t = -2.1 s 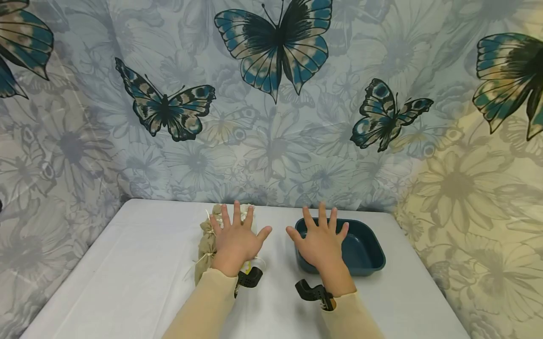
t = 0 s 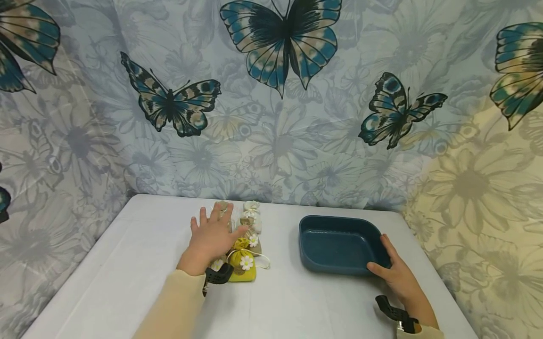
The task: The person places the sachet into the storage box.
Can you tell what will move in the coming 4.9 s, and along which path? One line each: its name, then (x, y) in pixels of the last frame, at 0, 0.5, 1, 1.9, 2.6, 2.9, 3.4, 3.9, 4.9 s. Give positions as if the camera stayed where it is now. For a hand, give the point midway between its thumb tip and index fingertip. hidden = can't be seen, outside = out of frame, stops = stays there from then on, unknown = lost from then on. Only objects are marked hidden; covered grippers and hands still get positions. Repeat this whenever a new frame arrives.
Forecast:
beige sachet with white flower: (210, 266) (210, 266) (210, 266) (210, 266) (215, 272) (216, 274) (214, 274) (214, 274) (221, 252)
left hand: (245, 215) (209, 228) (204, 254) (212, 264) (219, 267) (222, 267) (219, 267) (217, 266) (221, 242)

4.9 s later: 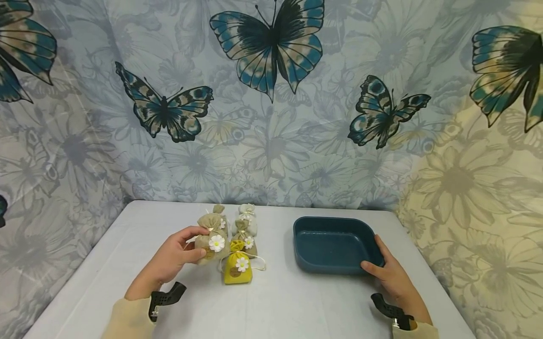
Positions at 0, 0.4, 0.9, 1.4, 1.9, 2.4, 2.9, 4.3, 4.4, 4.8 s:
beige sachet with white flower: (211, 247) (242, 228) (284, 217) (306, 216) (308, 219) (311, 222) (309, 230) stops
left hand: (216, 243) (245, 226) (287, 215) (311, 216) (315, 219) (319, 222) (314, 226) (269, 190) (261, 191) (239, 211)

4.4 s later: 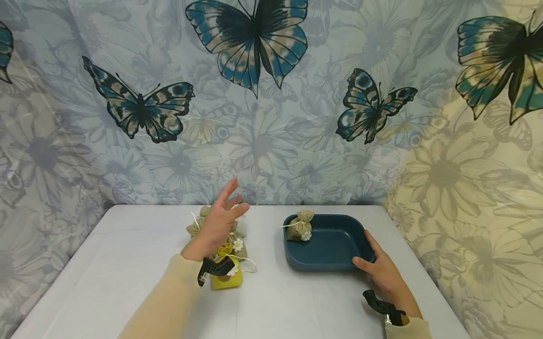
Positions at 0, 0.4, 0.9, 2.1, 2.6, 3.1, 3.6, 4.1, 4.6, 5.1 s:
yellow sachet with white flower: (227, 274) (227, 274) (227, 274) (227, 274) (227, 274) (228, 274) (229, 277) (230, 278) (238, 280) (245, 278)
left hand: (248, 191) (225, 214) (216, 241) (223, 265) (226, 270) (234, 273) (236, 278) (238, 280) (246, 278) (251, 276)

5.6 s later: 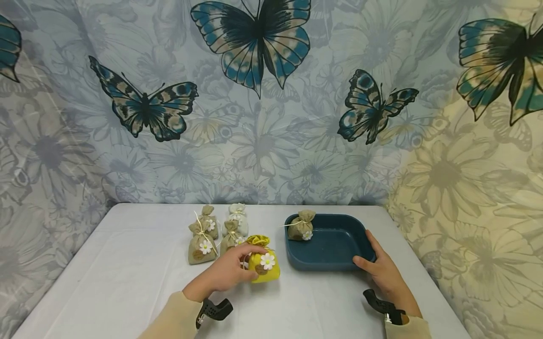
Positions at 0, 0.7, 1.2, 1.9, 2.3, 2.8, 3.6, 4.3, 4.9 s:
yellow sachet with white flower: (264, 266) (297, 238) (317, 230) (312, 237) (310, 237) (308, 246) (303, 245) stops
left hand: (270, 264) (303, 238) (323, 230) (320, 237) (317, 238) (317, 246) (313, 246) (308, 240) (297, 232)

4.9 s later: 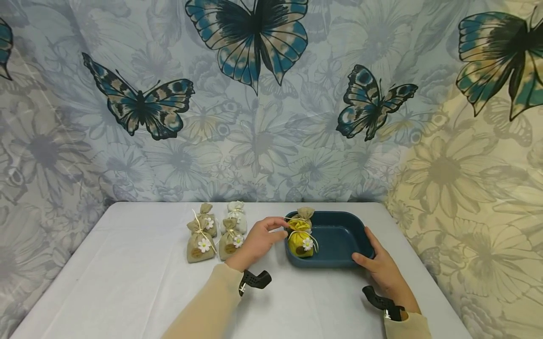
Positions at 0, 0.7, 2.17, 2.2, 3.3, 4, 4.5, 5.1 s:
left hand: (295, 230) (266, 219) (185, 221) (183, 221) (190, 237) (201, 249) stops

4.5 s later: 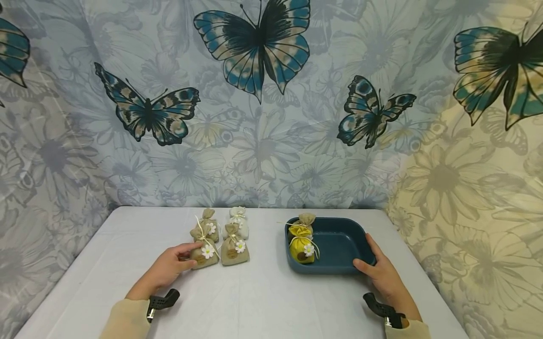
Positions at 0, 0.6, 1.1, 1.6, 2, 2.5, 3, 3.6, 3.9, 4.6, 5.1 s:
beige sachet with white flower: (204, 253) (205, 254) (202, 255) (209, 248) (222, 245) (245, 231) (273, 221) (303, 218) (316, 220) (330, 226) (328, 227)
left hand: (207, 254) (206, 253) (204, 252) (210, 246) (225, 243) (247, 230) (275, 220) (307, 215) (320, 219) (337, 226) (335, 228)

